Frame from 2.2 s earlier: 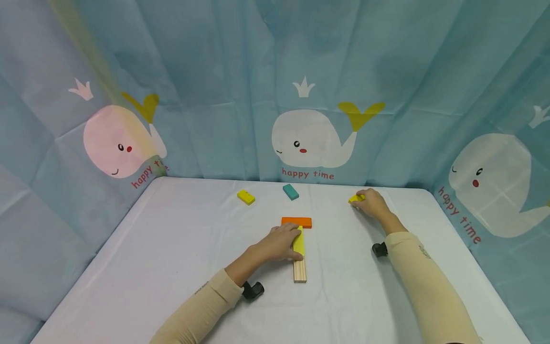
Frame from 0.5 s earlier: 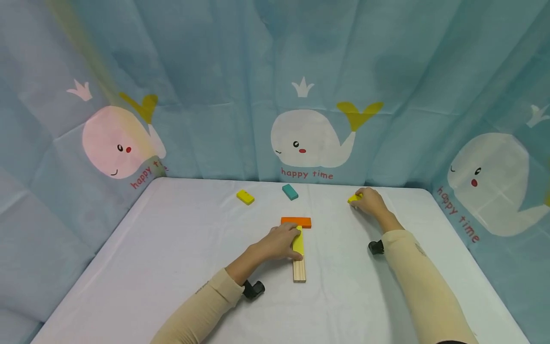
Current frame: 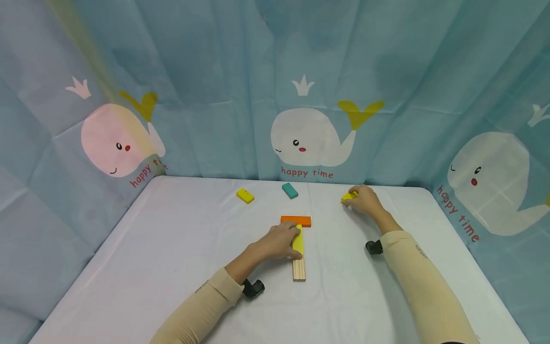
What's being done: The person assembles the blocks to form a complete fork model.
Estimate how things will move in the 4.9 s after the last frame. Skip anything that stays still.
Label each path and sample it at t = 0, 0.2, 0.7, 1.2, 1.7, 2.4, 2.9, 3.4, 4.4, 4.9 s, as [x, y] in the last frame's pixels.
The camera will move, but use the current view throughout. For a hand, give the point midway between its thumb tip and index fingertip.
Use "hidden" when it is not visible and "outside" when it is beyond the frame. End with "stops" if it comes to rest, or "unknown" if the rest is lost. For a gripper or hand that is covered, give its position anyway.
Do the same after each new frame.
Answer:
small yellow block: [349, 197] [345, 197] [340, 196] [335, 197] [329, 198] [320, 200] [316, 202] [312, 203] [308, 208] [308, 208]
right hand: [343, 197] [340, 197] [334, 197] [329, 198] [322, 199] [313, 202] [308, 204] [305, 206] [300, 211] [300, 212]

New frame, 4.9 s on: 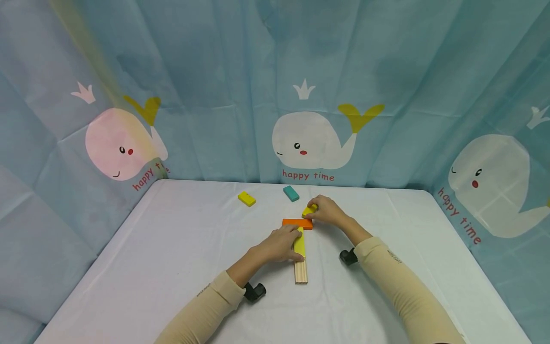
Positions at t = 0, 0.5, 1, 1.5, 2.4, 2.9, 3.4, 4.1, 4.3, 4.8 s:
right hand: [301, 214] [302, 214] [303, 214] [302, 214] [300, 205] [294, 199] [288, 196] stops

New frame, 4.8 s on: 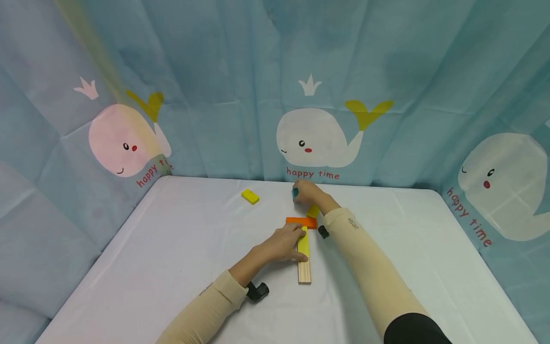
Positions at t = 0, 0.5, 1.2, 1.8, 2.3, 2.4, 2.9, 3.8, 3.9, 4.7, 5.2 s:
small teal block: [296, 192] [297, 193] [298, 196] [299, 200] [300, 204] [300, 203] [301, 205] [301, 209] stops
right hand: [289, 195] [289, 195] [288, 199] [289, 204] [290, 207] [290, 207] [291, 209] stops

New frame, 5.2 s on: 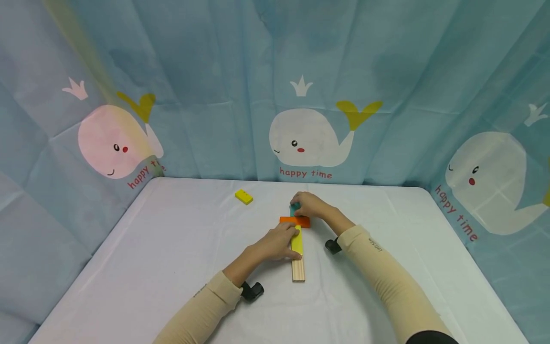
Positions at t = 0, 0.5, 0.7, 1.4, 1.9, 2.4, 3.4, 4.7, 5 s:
left hand: [295, 248] [295, 247] [295, 248] [295, 248] [295, 248] [294, 246] [264, 216] [240, 196] [239, 197]
right hand: [286, 211] [286, 211] [286, 211] [288, 213] [290, 216] [292, 218] [292, 235] unknown

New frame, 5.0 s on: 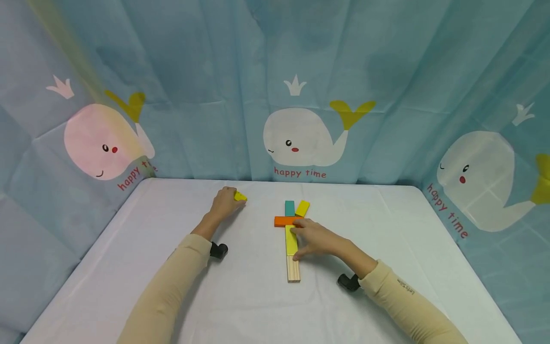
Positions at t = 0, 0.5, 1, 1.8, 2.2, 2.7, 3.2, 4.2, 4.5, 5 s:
small yellow block: [240, 197] [239, 197] [239, 197] [243, 198] [252, 198] [262, 202] [269, 205] [277, 207] stops
left hand: [233, 197] [232, 199] [232, 199] [236, 198] [246, 199] [257, 203] [265, 207] [273, 210] stops

